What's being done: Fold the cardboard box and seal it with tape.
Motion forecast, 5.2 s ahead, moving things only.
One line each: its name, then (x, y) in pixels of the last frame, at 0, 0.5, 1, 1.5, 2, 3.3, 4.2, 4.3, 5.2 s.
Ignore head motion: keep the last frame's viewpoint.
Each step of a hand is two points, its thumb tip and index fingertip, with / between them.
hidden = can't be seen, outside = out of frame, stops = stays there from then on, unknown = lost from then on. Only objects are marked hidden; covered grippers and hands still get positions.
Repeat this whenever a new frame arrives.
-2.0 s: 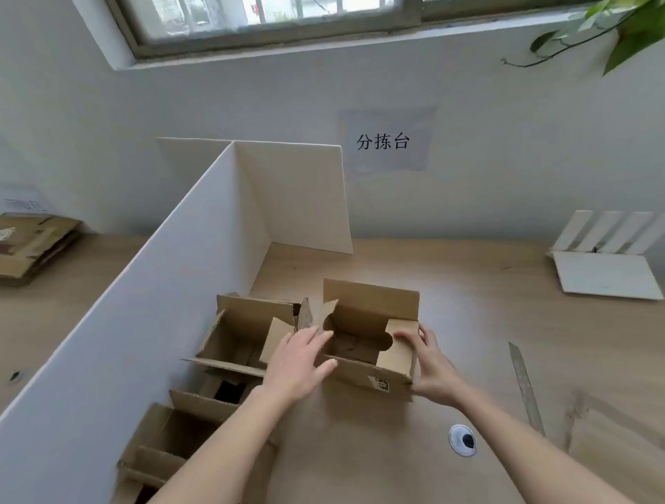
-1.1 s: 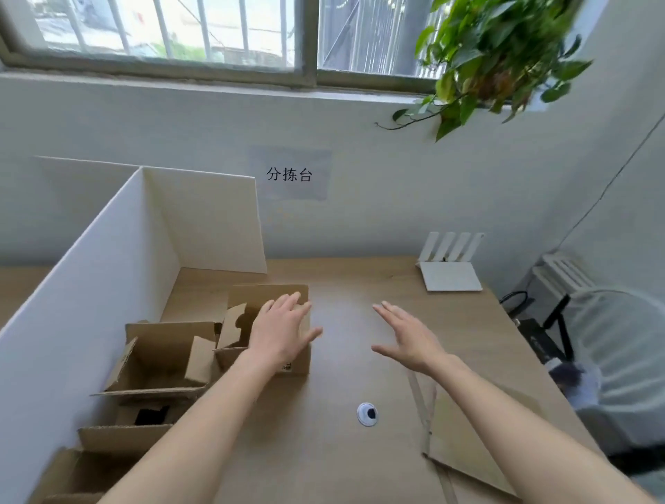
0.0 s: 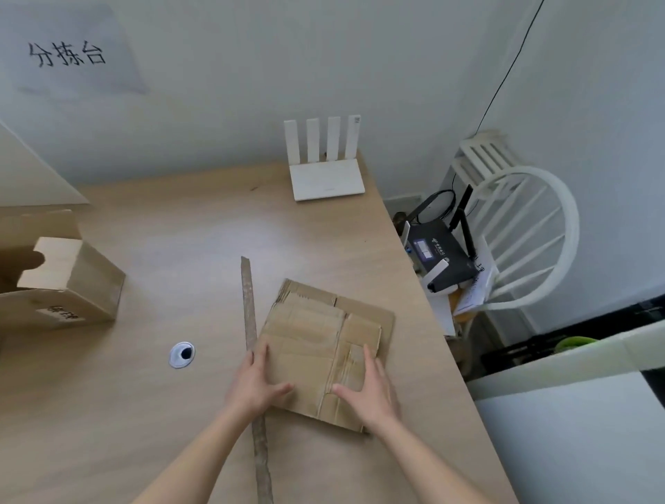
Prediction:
small brown cardboard box: (315, 358) (320, 373) outside outside outside outside outside outside outside
left hand: (296, 382)/(262, 340) (317, 412)/(266, 350) outside outside outside outside outside outside outside
right hand: (332, 383)/(369, 341) (343, 408)/(383, 345) outside/(441, 486) outside outside outside outside outside outside

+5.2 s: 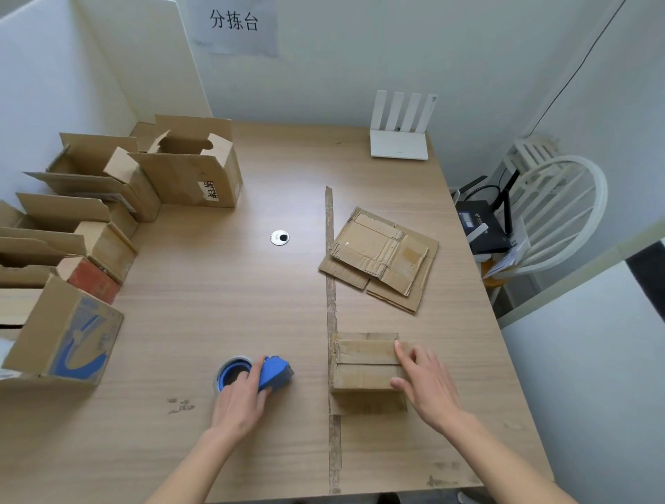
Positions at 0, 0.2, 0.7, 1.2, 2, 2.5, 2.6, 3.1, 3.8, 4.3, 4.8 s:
small brown cardboard box: (366, 366) (366, 366) (393, 373) (393, 373) (394, 369) (384, 370) (384, 371) (392, 369) (385, 366) (368, 370) (368, 371)
blue tape dispenser: (255, 375) (292, 352) (391, 356) (396, 351) (398, 358) (395, 360) (395, 360) (395, 360) (372, 354) (284, 386) (294, 370)
left hand: (268, 383)/(260, 351) (301, 355)/(295, 328) (409, 347)/(395, 328) (412, 345)/(397, 326) (418, 353)/(397, 331) (417, 356)/(395, 333) (416, 356)/(393, 334) (415, 355)/(393, 334) (391, 346)/(367, 330) (304, 373)/(285, 369) (311, 358)/(296, 361)
right hand: (391, 374)/(398, 336) (391, 374)/(401, 335) (413, 359)/(396, 347) (404, 356)/(404, 354) (431, 355)/(431, 360) (412, 360)/(414, 364) (409, 364)/(423, 361) (415, 355)/(423, 347) (413, 357)/(415, 353) (409, 357)/(411, 352) (408, 360)/(413, 356)

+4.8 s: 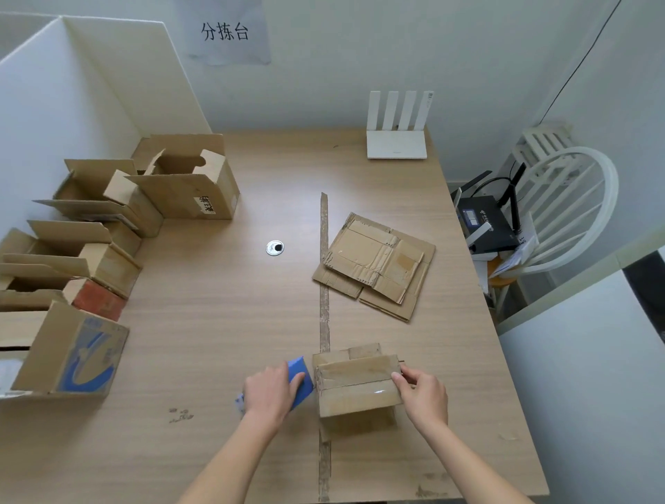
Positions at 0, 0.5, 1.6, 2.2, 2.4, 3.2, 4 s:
small brown cardboard box: (356, 383) (354, 376) (374, 357) (371, 357) (371, 357) (378, 358) (378, 358)
blue tape dispenser: (281, 386) (264, 374) (264, 374) (267, 372) (283, 364) (332, 378) (319, 387)
left hand: (298, 372)/(283, 376) (322, 364)/(306, 343) (366, 373)/(352, 348) (290, 386)/(267, 354) (296, 368)/(288, 346) (350, 374)/(341, 344) (336, 377)/(308, 374)
right hand: (394, 374)/(400, 369) (389, 372)/(403, 345) (372, 379)/(381, 339) (387, 371)/(395, 337) (379, 362)/(386, 327) (374, 359)/(371, 358) (408, 387)/(406, 389)

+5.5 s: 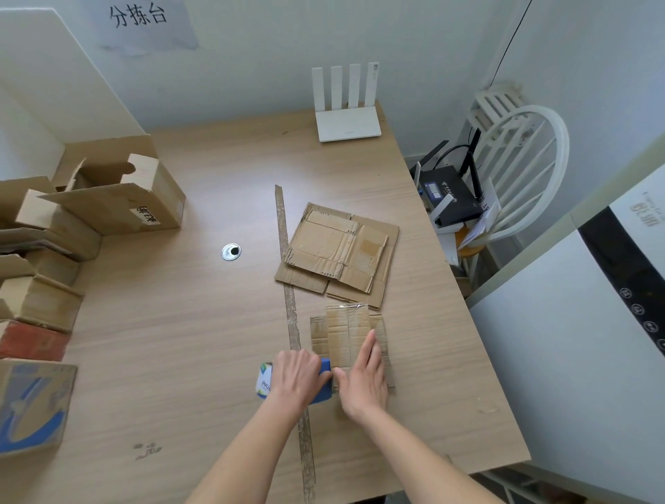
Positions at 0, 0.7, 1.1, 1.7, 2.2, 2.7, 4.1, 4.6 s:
small brown cardboard box: (348, 346) (344, 350) (340, 361) (336, 360) (338, 358) (340, 357) (370, 355) (349, 343)
blue tape dispenser: (297, 380) (298, 393) (267, 387) (259, 383) stops
left hand: (329, 368)/(306, 374) (312, 381)/(305, 362) (298, 368)/(283, 365) (283, 388)/(270, 367) (328, 385)/(308, 356) (336, 412)/(339, 377) (380, 402)/(354, 363) (361, 383)/(345, 341)
right hand: (336, 365)/(379, 331) (325, 377)/(377, 334) (328, 390)/(381, 341) (338, 379)/(367, 337) (344, 373)/(364, 334) (348, 403)/(349, 356) (380, 369)/(380, 334) (359, 357)/(351, 321)

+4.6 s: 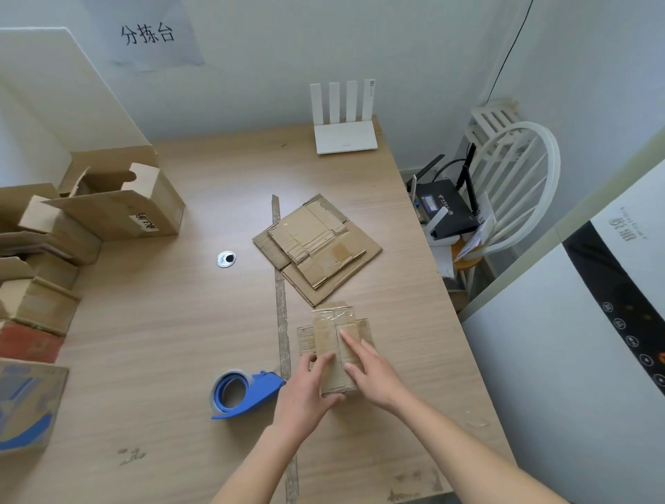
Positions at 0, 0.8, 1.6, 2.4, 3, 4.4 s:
blue tape dispenser: (244, 393) (258, 383) (266, 413) (290, 407) (279, 414) (242, 387)
left hand: (346, 392)/(332, 350) (273, 386)/(264, 363) (293, 398)/(284, 375) (314, 395)/(294, 381) (302, 402)/(291, 381) (269, 413)/(255, 373)
right hand: (345, 366)/(338, 330) (297, 355)/(301, 323) (372, 385)/(369, 385) (370, 384)/(380, 360) (323, 384)/(366, 342) (309, 383)/(366, 342)

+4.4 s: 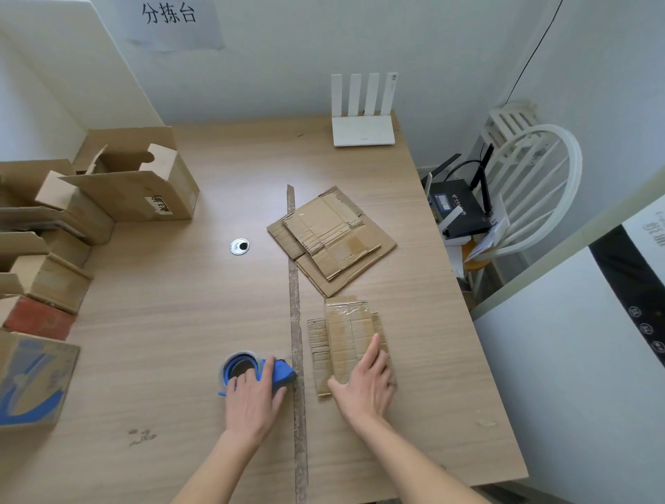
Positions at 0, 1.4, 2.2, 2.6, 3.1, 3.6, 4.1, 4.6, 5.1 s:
small brown cardboard box: (347, 345) (349, 343) (380, 230) (326, 178) (186, 232) (116, 243) (128, 231) (121, 228) (121, 228)
left hand: (281, 401)/(269, 361) (360, 390)/(352, 339) (352, 254)/(362, 247) (362, 217)/(288, 142) (155, 251)/(24, 170) (29, 260)/outside (62, 239)/(49, 211) (105, 224)/(94, 198) (271, 198)/(256, 169)
right hand: (324, 373)/(382, 335) (365, 385)/(363, 336) (390, 234)/(403, 237) (382, 193)/(405, 128) (201, 262)/(187, 188) (120, 256)/(93, 205) (143, 242)/(119, 206) (151, 228)/(152, 191) (312, 204)/(329, 179)

